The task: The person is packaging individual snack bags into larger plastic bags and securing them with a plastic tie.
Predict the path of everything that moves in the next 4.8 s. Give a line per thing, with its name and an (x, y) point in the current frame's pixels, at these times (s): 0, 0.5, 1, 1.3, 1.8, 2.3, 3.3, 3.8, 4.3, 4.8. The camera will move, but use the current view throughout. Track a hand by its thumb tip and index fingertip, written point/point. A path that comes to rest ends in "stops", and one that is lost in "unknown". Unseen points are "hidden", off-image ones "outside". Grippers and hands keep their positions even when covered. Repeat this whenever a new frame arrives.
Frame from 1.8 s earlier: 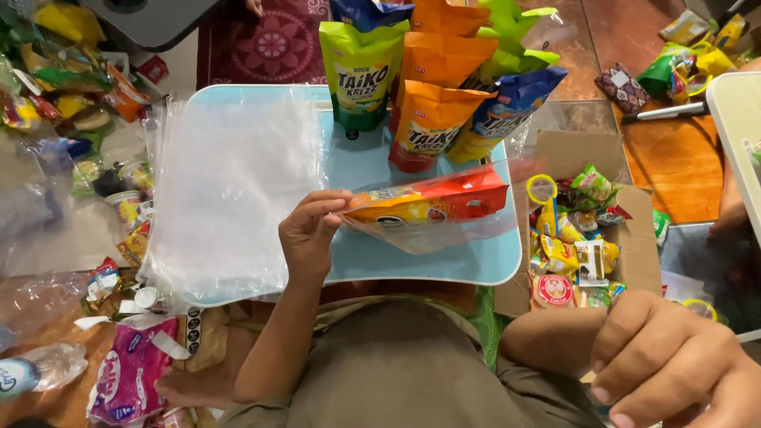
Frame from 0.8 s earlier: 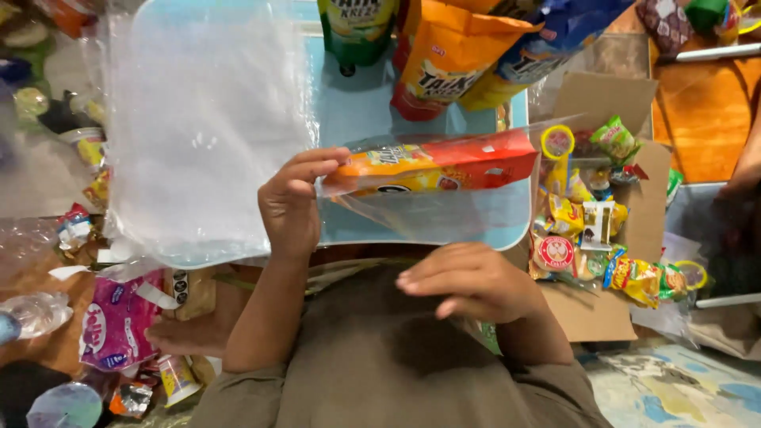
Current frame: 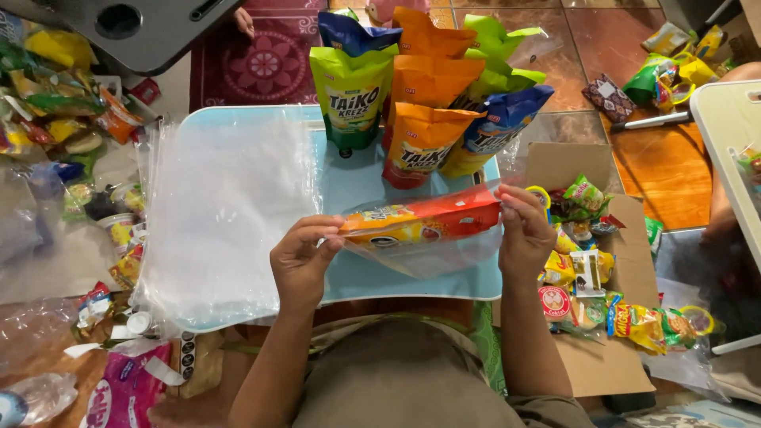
orange snack pouch in a clear plastic bag: (422, 224) (419, 224) (416, 222) (416, 230) (419, 227) (421, 237) (415, 260) stops
left hand: (342, 239)/(339, 226) (339, 238)/(337, 236) (328, 207)/(322, 213) (322, 206)/(318, 218) (328, 220)/(323, 236) (330, 236)/(328, 255) (322, 256)/(332, 264) (326, 259)/(337, 254) (340, 272)/(340, 248) (333, 267)/(340, 256)
right hand: (503, 208)/(501, 198) (505, 206)/(494, 194) (547, 183)/(528, 186) (544, 188)/(528, 191) (541, 184)/(526, 190) (537, 198)/(523, 205) (524, 227)/(518, 225) (526, 237)/(512, 238) (502, 249)/(509, 231) (505, 244)/(507, 228)

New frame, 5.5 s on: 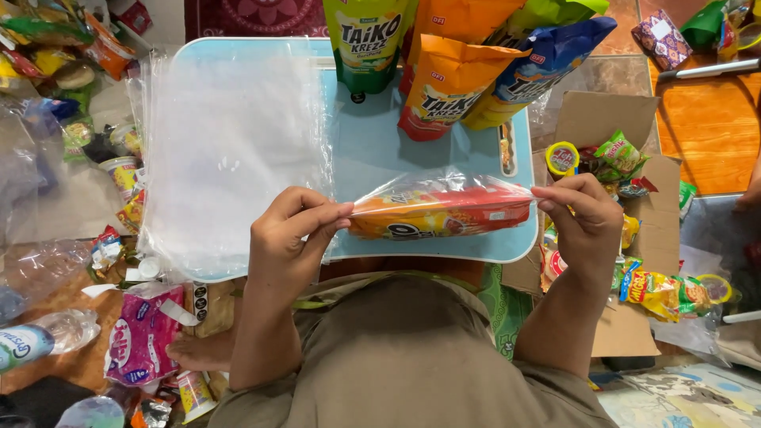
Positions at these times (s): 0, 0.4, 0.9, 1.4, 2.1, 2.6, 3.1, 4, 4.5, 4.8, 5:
left hand: (347, 213)/(353, 204) (346, 213)/(354, 206) (348, 221)/(353, 204) (350, 220)/(353, 206) (349, 220)/(350, 207) (349, 216)/(345, 205) (351, 213)/(332, 187) (352, 303)/(355, 295) (354, 233)/(328, 217) outside outside

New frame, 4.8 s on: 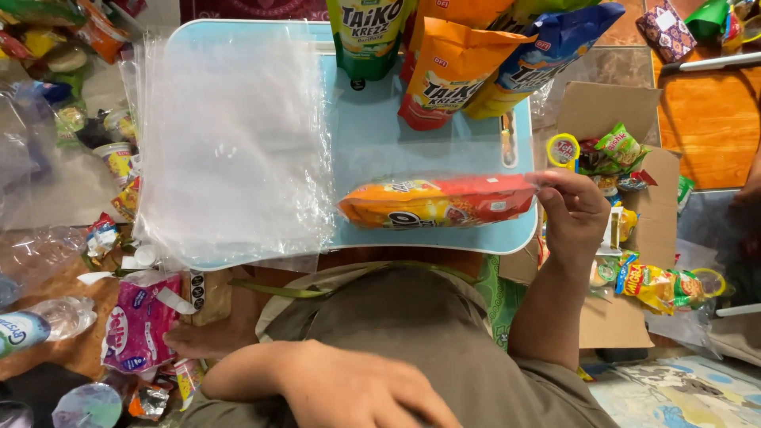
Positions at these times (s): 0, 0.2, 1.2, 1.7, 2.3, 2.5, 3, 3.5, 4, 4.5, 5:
orange snack pouch in a clear plastic bag: (436, 202) (436, 202) (449, 189) (446, 197) (445, 204) stops
left hand: outside outside outside/(427, 427) (353, 226)/(326, 220) (359, 206)/(361, 202) (355, 203)/(361, 199) (357, 208)/(354, 194) (356, 209)/(355, 198) (354, 209)/(352, 198) (358, 208)/(352, 177) (361, 213)/(358, 198)
right hand: (542, 193)/(552, 179) (540, 192)/(549, 181) (551, 179)/(559, 167) (546, 188)/(553, 174) (538, 189)/(549, 178) (538, 192)/(547, 181) (538, 196)/(546, 183) (539, 193)/(542, 191) (542, 193)/(547, 188) (544, 193)/(540, 184) (538, 199)/(547, 181)

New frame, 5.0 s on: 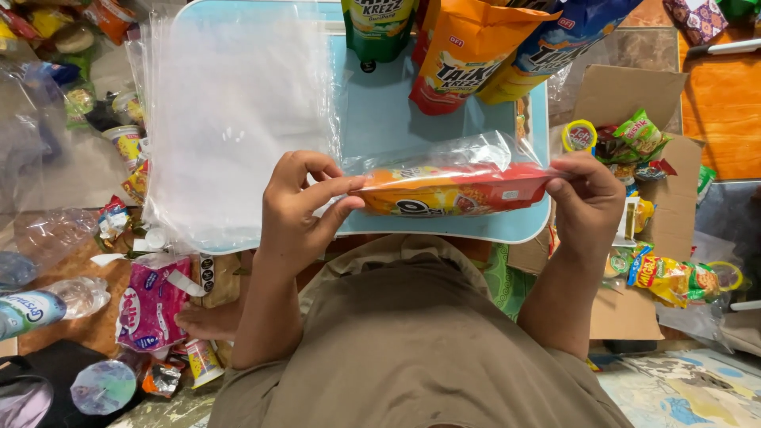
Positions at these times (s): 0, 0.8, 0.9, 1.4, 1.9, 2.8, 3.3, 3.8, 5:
orange snack pouch in a clear plastic bag: (452, 188) (452, 187) (451, 187) (452, 187) (450, 186) (450, 188) (447, 185) (448, 183) (451, 172)
left hand: (366, 196)/(363, 181) (361, 193)/(351, 189) (360, 195)/(351, 189) (361, 196)/(353, 189) (358, 191)/(338, 195) (354, 186)/(313, 183) (350, 184)/(354, 181) (343, 176)/(350, 172) (343, 165)/(348, 163)
right hand: (549, 184)/(559, 165) (565, 180)/(567, 173) (565, 180)/(569, 174) (565, 179)/(567, 173) (562, 181)/(574, 173) (564, 178)/(608, 176) (557, 165)/(569, 160) (564, 168)/(563, 169) (571, 153)/(572, 160)

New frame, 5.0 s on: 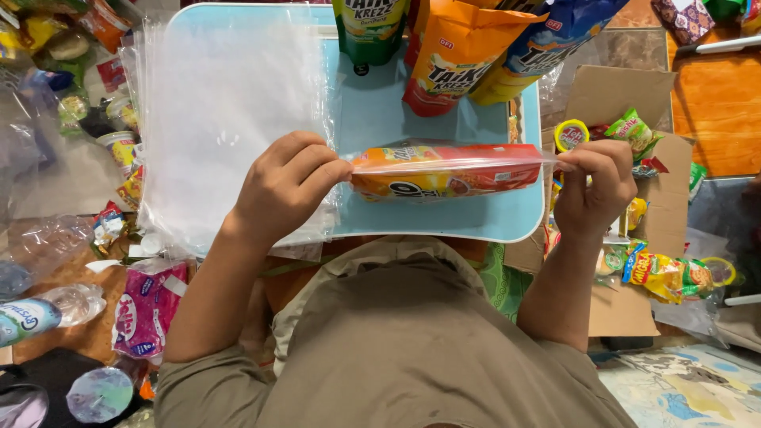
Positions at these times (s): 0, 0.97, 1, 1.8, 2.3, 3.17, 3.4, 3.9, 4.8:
orange snack pouch in a clear plastic bag: (445, 171) (442, 170) (442, 171) (446, 166) (446, 163) (480, 165) (478, 169) (467, 154) (464, 173)
left hand: (337, 165)/(342, 164) (342, 171)/(340, 163) (342, 170)/(339, 163) (352, 166)/(344, 163) (354, 160)/(357, 152) (323, 177)/(321, 159) (397, 215)/(372, 142) (380, 155)/(378, 145) (388, 141)/(387, 139)
right hand: (562, 151)/(563, 158) (560, 156)/(565, 163) (560, 156)/(565, 163) (559, 152)/(582, 161) (560, 140)/(574, 137) (600, 141)/(623, 149) (603, 151)/(616, 148) (577, 130)/(584, 130) (536, 204)/(537, 217)

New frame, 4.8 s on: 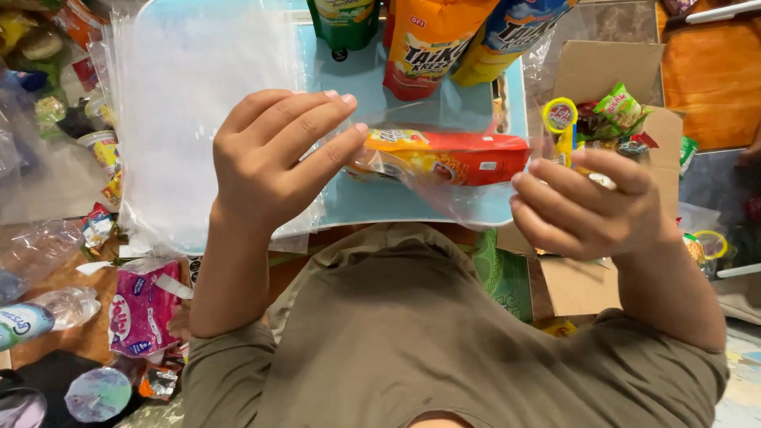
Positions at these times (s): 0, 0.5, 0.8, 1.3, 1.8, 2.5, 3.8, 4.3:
orange snack pouch in a clear plastic bag: (442, 159) (429, 149) (431, 159) (425, 144) (432, 150) (434, 145) (424, 151) (424, 153)
left hand: (361, 130)/(359, 129) (359, 130)/(353, 128) (375, 136)/(373, 132) (345, 171)/(299, 90) (384, 165)/(365, 98) (382, 157)/(371, 136) (333, 144)/(310, 157) (332, 162)/(325, 147)
right hand: (518, 188)/(520, 201) (532, 179)/(503, 148) (507, 191)/(487, 172) (600, 152)/(586, 150) (450, 185)/(545, 111) (471, 168)/(514, 107) (555, 130)/(581, 108) (519, 142)/(525, 136)

